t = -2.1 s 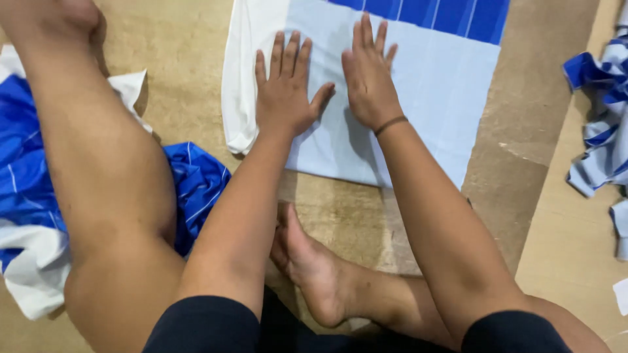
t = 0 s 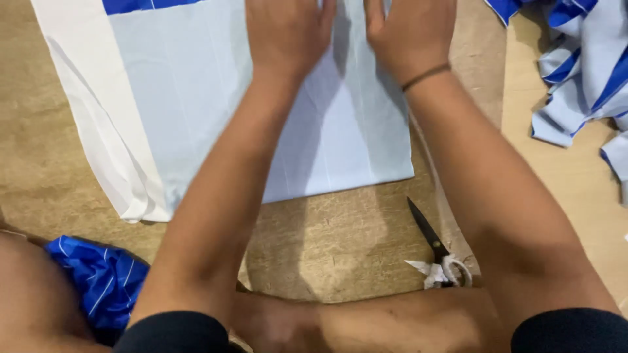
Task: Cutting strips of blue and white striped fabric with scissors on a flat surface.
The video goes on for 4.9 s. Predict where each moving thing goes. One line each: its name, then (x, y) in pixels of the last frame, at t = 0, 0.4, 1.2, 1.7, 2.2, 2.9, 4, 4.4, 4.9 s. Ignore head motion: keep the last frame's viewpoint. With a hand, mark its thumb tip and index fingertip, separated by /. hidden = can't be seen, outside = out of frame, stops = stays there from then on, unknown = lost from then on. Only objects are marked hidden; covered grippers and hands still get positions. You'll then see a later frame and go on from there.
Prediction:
folded blue and white striped fabric: (245, 69) (206, 90) (274, 137) (255, 131) (247, 134) (253, 130) (256, 124) (234, 153) (246, 129)
left hand: (338, 18)/(321, 1) (332, 107)/(313, 58) (163, 212)/(139, 196) (145, 219)/(133, 224) (130, 224)/(119, 222) (140, 220)/(134, 216) (134, 232)/(128, 219) (175, 215)/(147, 193) (221, 218)/(163, 175)
right hand: (359, 14)/outside (336, 138)/(349, 84) (188, 229)/(193, 181) (175, 216)/(173, 167) (128, 207)/(118, 206) (141, 193)/(109, 182) (113, 131)/(110, 76) (183, 173)/(210, 116) (318, 198)/(393, 162)

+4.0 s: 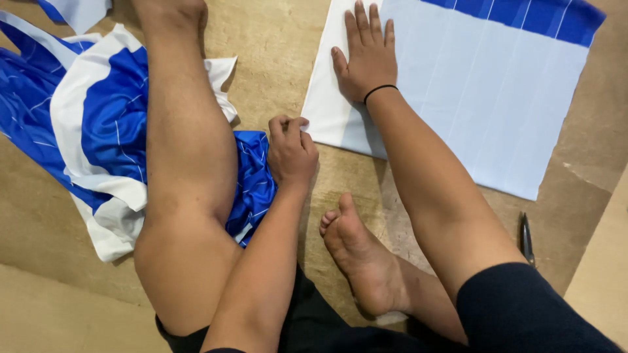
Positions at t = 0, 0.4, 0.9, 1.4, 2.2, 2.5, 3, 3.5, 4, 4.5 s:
folded blue and white striped fabric: (451, 74) (430, 87) (445, 74) (443, 80) (445, 86) (439, 80) (443, 80) (444, 83) (430, 65) (428, 67)
scissors with cloth-wrapped white handles: (527, 245) (527, 245) (527, 245) (527, 245) (527, 245) (527, 245) (527, 245) (527, 245) (503, 225) (497, 233)
left hand: (302, 133)/(304, 121) (353, 125)/(346, 98) (376, 145)/(354, 93) (372, 144)/(348, 92) (413, 149)/(403, 98) (450, 174)/(451, 129) (453, 181)/(453, 128) (458, 180)/(454, 126) (445, 164)/(443, 112) (456, 164)/(457, 130)
right hand: (332, 51)/(348, 14) (376, 94)/(414, 60) (465, 152)/(537, 143) (466, 159)/(539, 157) (467, 162)/(539, 160) (477, 160)/(541, 153) (479, 160)/(526, 152) (518, 232)/(546, 202) (499, 257)/(510, 249) (510, 262)/(517, 259)

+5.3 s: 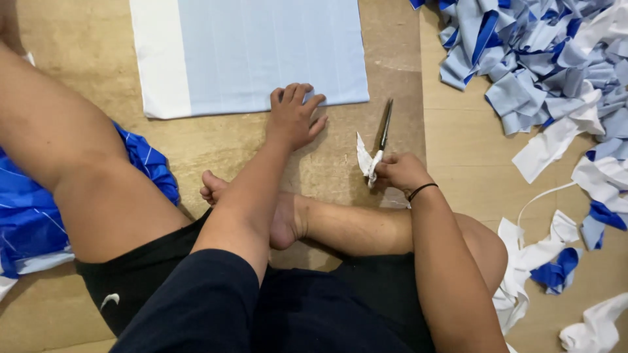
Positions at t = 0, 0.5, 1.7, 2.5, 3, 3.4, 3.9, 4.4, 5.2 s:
scissors with cloth-wrapped white handles: (381, 150) (383, 153) (354, 149) (349, 131) (346, 118) (345, 103) (342, 94) (339, 63) (333, 36)
left hand: (323, 120)/(320, 99) (328, 127)/(325, 108) (331, 133)/(331, 112) stops
right hand: (375, 168)/(372, 171) (374, 173)/(372, 168) (341, 158)/(351, 178) (335, 142)/(349, 162) (330, 129)/(344, 149) (327, 114)/(338, 130) (327, 103)/(340, 118) (324, 74)/(338, 96) (315, 47)/(335, 69)

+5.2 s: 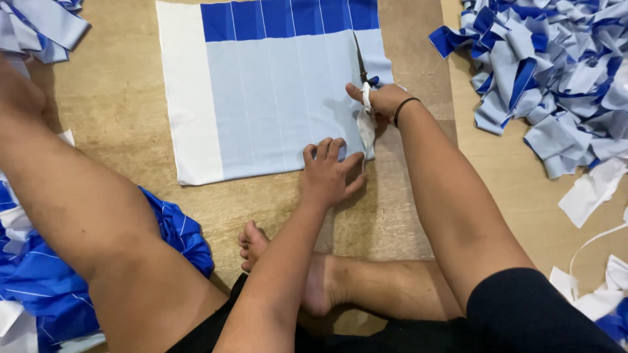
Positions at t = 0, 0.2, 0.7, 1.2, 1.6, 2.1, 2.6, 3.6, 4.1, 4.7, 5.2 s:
folded blue and white striped fabric: (278, 86) (274, 86) (271, 89) (269, 87) (270, 83) (267, 83) (265, 86) (262, 88) (257, 92) (283, 91) (283, 91)
scissors with cloth-wrapped white handles: (364, 78) (364, 77) (358, 57) (357, 44) (358, 32) (355, 23) (380, 104) (404, 186) stops
narrow two-tone blue fabric strip: hidden hidden hidden hidden hidden hidden (389, 45) (389, 45) (380, 71) (467, 164) (569, 103)
left hand: (361, 177)/(358, 154) (361, 178)/(358, 155) (361, 181)/(357, 157) (360, 182)/(357, 157) (361, 183)/(357, 157) (362, 183)/(357, 158) (361, 181)/(360, 158) (362, 183)/(360, 158) (354, 179)/(355, 149) (465, 156)/(473, 149) (579, 110)/(589, 99)
right hand: (345, 89)/(365, 108) (344, 91)/(366, 106) (340, 71)/(361, 91) (335, 59)/(357, 75) (338, 43)/(359, 62) (336, 36)/(358, 54) (361, 122)/(378, 136) (383, 135)/(397, 124) (388, 117)/(383, 114) (491, 176)/(498, 167) (497, 171)/(512, 175)

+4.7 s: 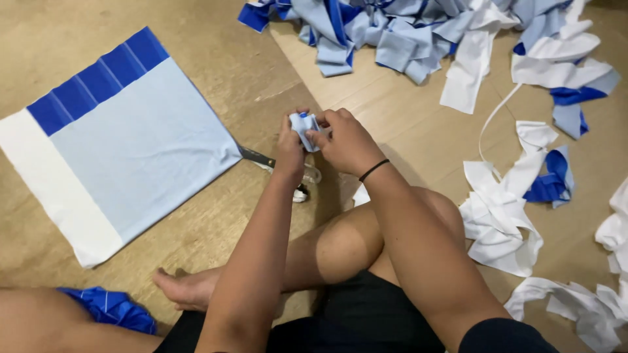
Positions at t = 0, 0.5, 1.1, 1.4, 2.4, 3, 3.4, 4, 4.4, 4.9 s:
folded blue and white striped fabric: (120, 147) (120, 147) (120, 147) (100, 170) (111, 159) (115, 161) (107, 145) (130, 158) (127, 157) (123, 160)
scissors with cloth-wrapped white handles: (275, 165) (275, 165) (275, 165) (259, 195) (266, 179) (279, 181) (286, 164) (260, 223) (253, 238) (224, 233)
narrow two-tone blue fabric strip: (305, 130) (372, 21) hidden hidden hidden hidden hidden hidden hidden hidden
left hand: (298, 125)/(304, 114) (375, 26)/(377, 11) (357, 71)/(352, 34) (196, 202)/(185, 194) (210, 214)/(197, 196) (195, 218)/(173, 202) (187, 212)/(174, 199) (195, 198)/(158, 180) (194, 196)/(156, 179) (200, 200)/(157, 179)
right hand: (311, 137)/(318, 124) (334, 122)/(357, 116) (320, 119)/(329, 113) (257, 213)/(267, 193) (230, 220)/(237, 177) (284, 205)/(299, 194) (296, 186)/(301, 185) (266, 238)/(277, 236) (262, 247)/(277, 252) (228, 244)/(249, 251)

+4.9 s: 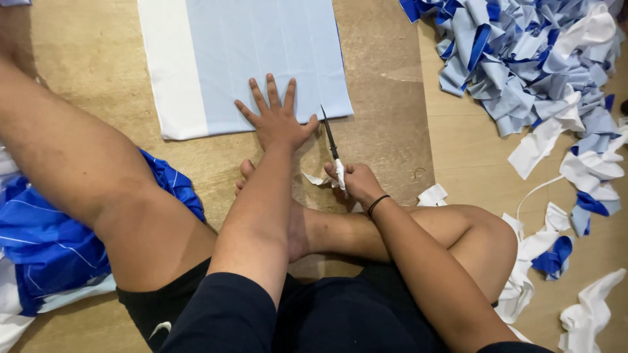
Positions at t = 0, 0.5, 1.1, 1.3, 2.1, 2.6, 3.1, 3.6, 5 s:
folded blue and white striped fabric: (243, 47) (242, 50) (239, 48) (244, 53) (231, 43) (234, 44) (235, 23) stops
scissors with cloth-wrapped white handles: (335, 154) (335, 149) (329, 130) (331, 133) (321, 96) (319, 67) (317, 40) (315, 26) outside
left hand: (316, 118)/(291, 79) (317, 118)/(291, 78) (316, 121)/(291, 79) (318, 122)/(293, 81) (311, 120)/(300, 92) (313, 118)/(302, 92) (315, 112)/(303, 85) stops
right hand: (325, 165)/(332, 183) (323, 160)/(334, 178) (316, 142)/(331, 162) (316, 144)/(331, 163) (306, 108)/(320, 124) (305, 74)/(321, 96) (303, 56)/(321, 78) (300, 42)/(318, 60) outside/(313, 16)

